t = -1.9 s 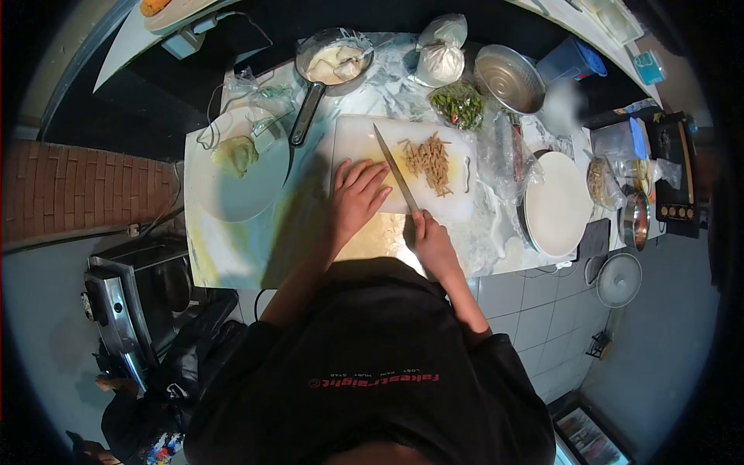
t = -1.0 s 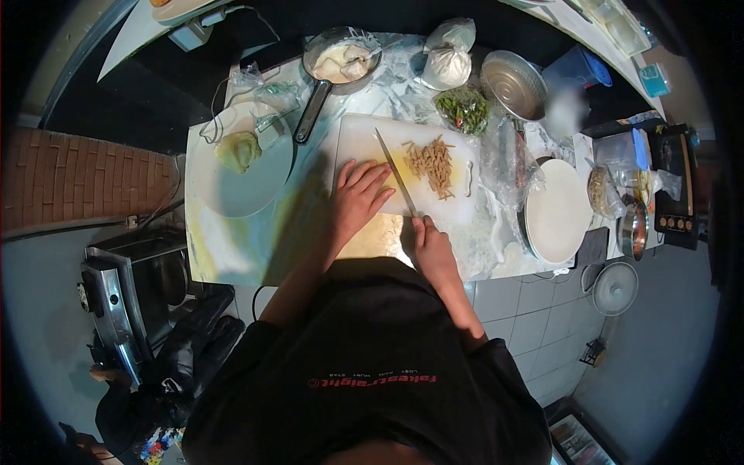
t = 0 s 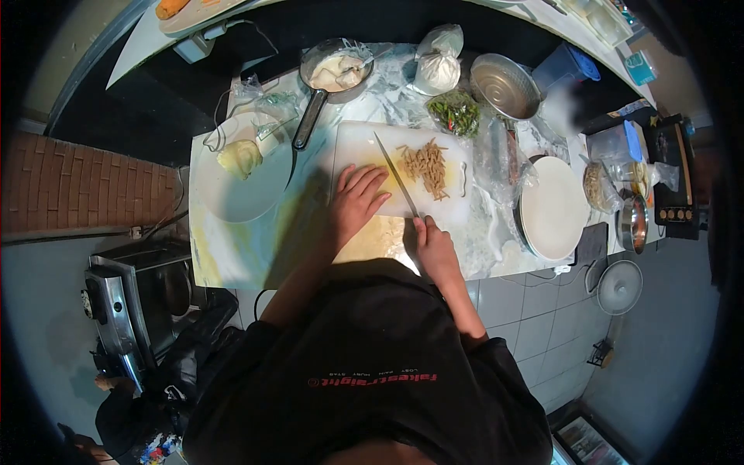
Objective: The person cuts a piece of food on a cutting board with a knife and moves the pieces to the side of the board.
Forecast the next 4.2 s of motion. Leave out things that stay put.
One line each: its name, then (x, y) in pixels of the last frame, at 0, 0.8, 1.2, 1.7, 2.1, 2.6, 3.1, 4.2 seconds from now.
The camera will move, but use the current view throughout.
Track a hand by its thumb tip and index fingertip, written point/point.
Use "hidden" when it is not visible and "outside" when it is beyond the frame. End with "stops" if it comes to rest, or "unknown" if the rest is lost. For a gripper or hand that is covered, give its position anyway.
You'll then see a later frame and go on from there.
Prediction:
left hand: (386, 196)/(386, 174) (377, 187)/(371, 179) stops
right hand: (418, 220)/(423, 227) (419, 225)/(420, 231) (413, 231)/(414, 231) (410, 230)/(413, 229) (408, 229)/(411, 227) (402, 225)/(407, 224) stops

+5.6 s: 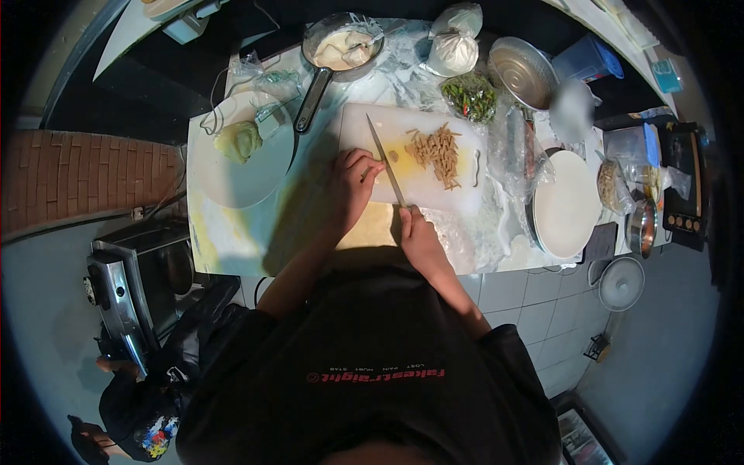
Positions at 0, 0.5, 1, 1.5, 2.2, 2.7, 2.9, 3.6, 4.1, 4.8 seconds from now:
long kitchen knife: (391, 173) (389, 174) (412, 169) (403, 175) (409, 181) (415, 172) (416, 176) (407, 173) stops
small piece of brown food: (382, 165) (380, 165) (379, 165) (380, 165) (386, 174) (388, 180) stops
left hand: (382, 169)/(377, 169) (381, 169)/(376, 163) (382, 169)/(376, 163) (384, 171)/(379, 158) (381, 166)/(378, 160) (387, 168)/(385, 160) stops
right hand: (403, 210)/(407, 215) (406, 210)/(418, 210) (427, 209)/(431, 209) (418, 213)/(422, 214) (425, 216)/(426, 218) (431, 209)/(432, 209) (431, 213)/(433, 217) (423, 210)/(425, 212) (419, 219)/(421, 216) (419, 217)/(423, 216)

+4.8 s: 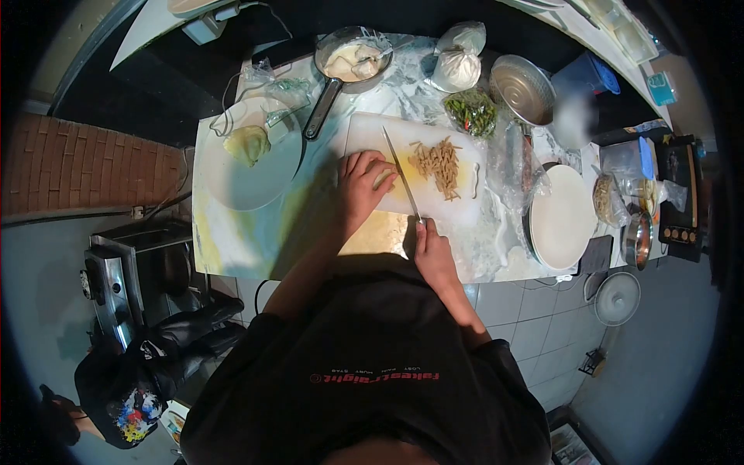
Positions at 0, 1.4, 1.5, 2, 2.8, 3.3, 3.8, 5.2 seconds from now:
left hand: (392, 176)/(391, 168) (392, 177)/(390, 170) (392, 177)/(389, 170) (389, 179)/(387, 164) (398, 172)/(395, 168) (378, 148)/(378, 143) (395, 166)/(398, 156) (398, 188)/(399, 167)
right hand: (420, 225)/(423, 225) (413, 220)/(423, 224) (416, 220)/(428, 223) (427, 223)/(440, 226) (422, 229)/(437, 232) (419, 231)/(423, 226) (432, 228)/(433, 232) (425, 219)/(429, 225)

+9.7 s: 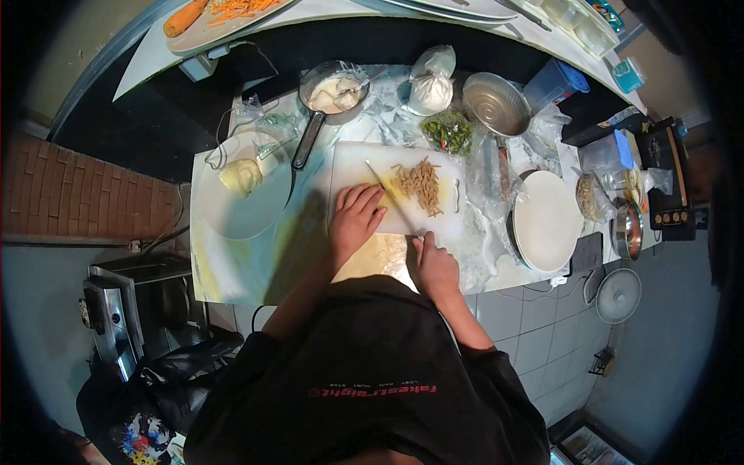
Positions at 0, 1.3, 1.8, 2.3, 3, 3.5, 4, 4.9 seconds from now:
long kitchen knife: (396, 207) (409, 216) (394, 212) (391, 213) (390, 208) (402, 208) stops
right hand: (416, 241)/(428, 243) (427, 252)/(429, 257) (412, 247)/(415, 247) (409, 249)/(413, 248) (406, 238)/(414, 242) (419, 245)/(425, 244) (413, 246)/(419, 247) (413, 245)/(418, 246)

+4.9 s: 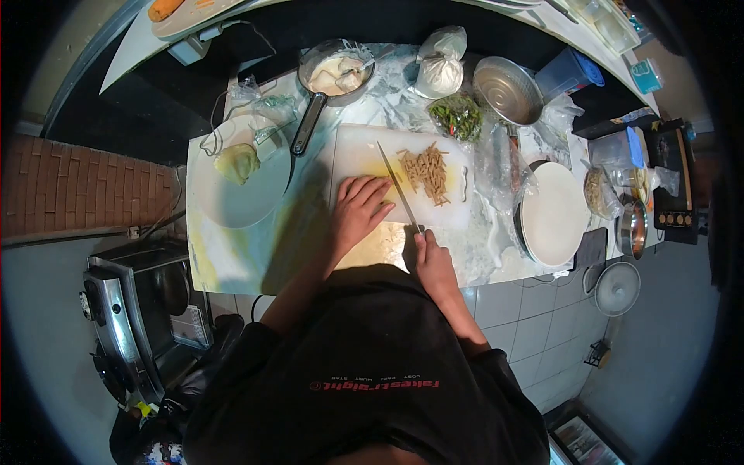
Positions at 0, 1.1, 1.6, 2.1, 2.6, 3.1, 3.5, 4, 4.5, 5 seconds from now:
left hand: (390, 206)/(388, 184) (388, 203)/(388, 184) (390, 206)/(391, 186) (360, 195)/(357, 178) (375, 187)/(376, 178) (381, 185)/(379, 179) (381, 185)/(377, 180) (383, 186)/(381, 185) (380, 187)/(377, 181) (389, 189)/(387, 183)

